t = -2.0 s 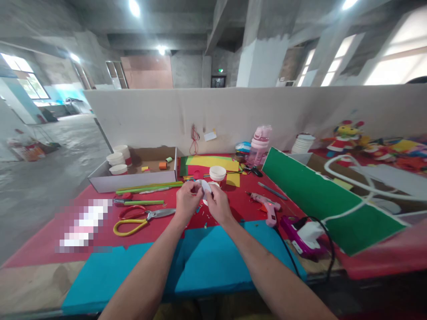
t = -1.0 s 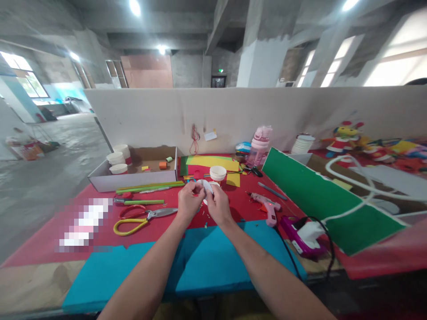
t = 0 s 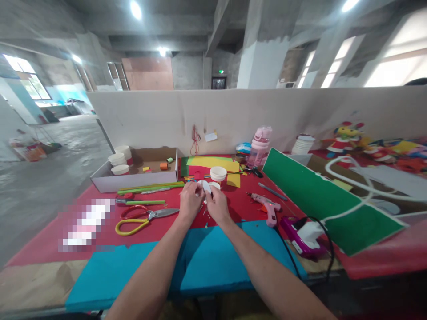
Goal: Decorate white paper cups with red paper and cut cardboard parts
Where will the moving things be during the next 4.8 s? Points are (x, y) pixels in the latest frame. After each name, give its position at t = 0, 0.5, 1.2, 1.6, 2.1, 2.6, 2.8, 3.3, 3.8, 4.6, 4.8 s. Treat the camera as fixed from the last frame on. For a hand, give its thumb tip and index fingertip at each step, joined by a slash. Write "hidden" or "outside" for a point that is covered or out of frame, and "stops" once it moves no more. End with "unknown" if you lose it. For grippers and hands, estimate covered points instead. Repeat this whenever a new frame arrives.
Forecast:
left hand: (200, 190)/(202, 192) (200, 190)/(202, 192) (201, 189)/(202, 190) (202, 188)/(203, 188) (202, 182)/(205, 178) (204, 187)/(206, 184) (203, 187)/(203, 186) (203, 188)/(205, 189) (185, 182)/(187, 185) (202, 183)/(201, 189) (202, 183)/(201, 191)
right hand: (207, 190)/(206, 195) (207, 190)/(206, 196) (208, 190)/(205, 193) (208, 190)/(205, 192) (212, 186)/(207, 184) (210, 187)/(206, 190) (209, 189)/(204, 190) (209, 190)/(204, 191) (215, 183)/(211, 179) (203, 189)/(203, 187) (204, 189)/(202, 185)

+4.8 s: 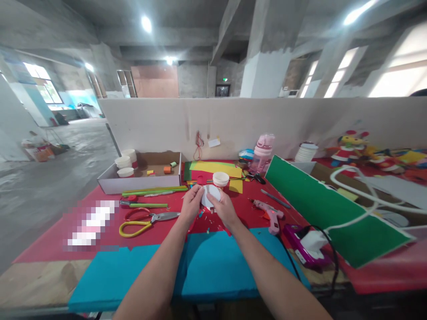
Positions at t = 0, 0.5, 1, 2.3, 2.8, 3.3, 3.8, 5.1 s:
round cardboard disc, white on one side and brown on the other: (211, 196) (209, 196) (212, 198) (212, 198) (209, 192) (209, 188) (212, 190) (205, 187)
left hand: (205, 188)/(204, 195) (203, 188)/(203, 194) (205, 190)/(205, 196) (205, 189)/(204, 196) (206, 190)/(207, 192) (209, 192)/(209, 191) (210, 198)/(211, 200) (204, 192)/(203, 191)
right hand: (207, 193)/(205, 190) (207, 196)/(204, 190) (207, 194)/(205, 190) (207, 194)/(205, 190) (211, 192)/(212, 186) (214, 190)/(212, 191) (216, 193)/(213, 192) (207, 201)/(208, 202)

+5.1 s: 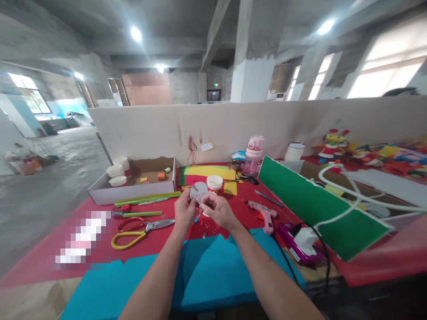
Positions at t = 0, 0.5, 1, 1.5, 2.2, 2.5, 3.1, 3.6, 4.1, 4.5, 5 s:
round cardboard disc, white on one side and brown on the other: (199, 192) (184, 186) (198, 196) (199, 201) (202, 206) (202, 206) (203, 202) stops
left hand: (198, 197)/(197, 196) (183, 188)/(179, 187) (194, 197)/(195, 193) (196, 195)/(195, 202) (202, 204)/(195, 206) (203, 204)/(194, 207) (200, 194)/(203, 202) (205, 203)/(203, 203) (205, 200)/(204, 201) (202, 195)/(204, 201) (203, 204)/(202, 205)
right hand: (201, 206)/(202, 207) (191, 218)/(193, 218) (205, 197)/(202, 202) (198, 202)/(196, 200) (204, 195)/(201, 204) (204, 195)/(202, 204) (208, 192)/(202, 198) stops

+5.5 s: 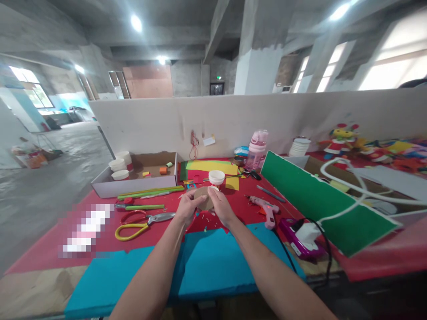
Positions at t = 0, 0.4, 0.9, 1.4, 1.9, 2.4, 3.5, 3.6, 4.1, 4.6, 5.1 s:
round cardboard disc, white on one side and brown on the other: (204, 198) (207, 196) (206, 186) (208, 187) (208, 187) (205, 187) (207, 189) (206, 190) (195, 183) (208, 189) (205, 196)
left hand: (207, 196)/(206, 196) (203, 188)/(205, 193) (205, 192)/(202, 196) (209, 196)/(206, 198) (208, 193)/(203, 196) (204, 192)/(198, 197) (208, 197)/(205, 200) (208, 197)/(205, 200) (198, 188)/(193, 185) (205, 192)/(206, 190) (206, 197)/(206, 196)
right hand: (208, 187)/(203, 195) (213, 184)/(204, 193) (211, 187)/(212, 188) (211, 188)/(211, 191) (213, 189)/(212, 192) (210, 187)/(208, 188) (213, 188)/(212, 191) (214, 188)/(213, 190) (207, 190)/(207, 192) (216, 185)/(210, 184) (211, 188)/(207, 193)

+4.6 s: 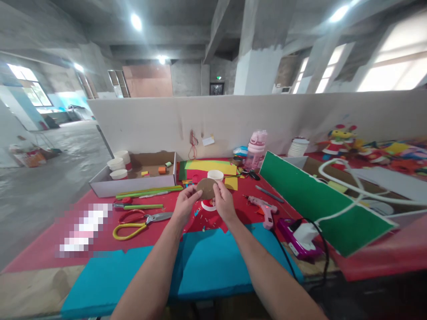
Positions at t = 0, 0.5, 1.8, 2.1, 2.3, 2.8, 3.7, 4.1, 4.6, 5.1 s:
round cardboard disc, white on one side and brown on the other: (207, 188) (204, 196) (203, 199) (202, 199) (202, 199) (203, 199) (206, 185) stops
right hand: (214, 184)/(209, 184) (209, 187)/(205, 193) (207, 188)/(203, 194) (206, 189)/(204, 194) (206, 189)/(203, 194) (207, 189)/(205, 195) (208, 189)/(206, 191) stops

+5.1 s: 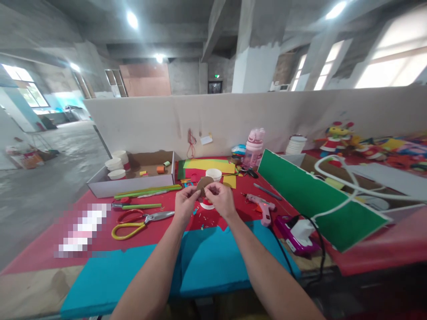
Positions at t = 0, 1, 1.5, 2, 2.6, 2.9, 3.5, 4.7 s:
round cardboard disc, white on one side and brown on the other: (205, 187) (194, 180) (204, 185) (202, 188) (200, 186) (202, 186) (203, 191) (197, 190)
left hand: (202, 190)/(203, 189) (192, 186)/(190, 186) (202, 191)/(201, 190) (198, 187)/(196, 190) (199, 189)/(198, 191) (203, 194)/(203, 194) (205, 195)/(207, 198) (199, 190)/(196, 184)

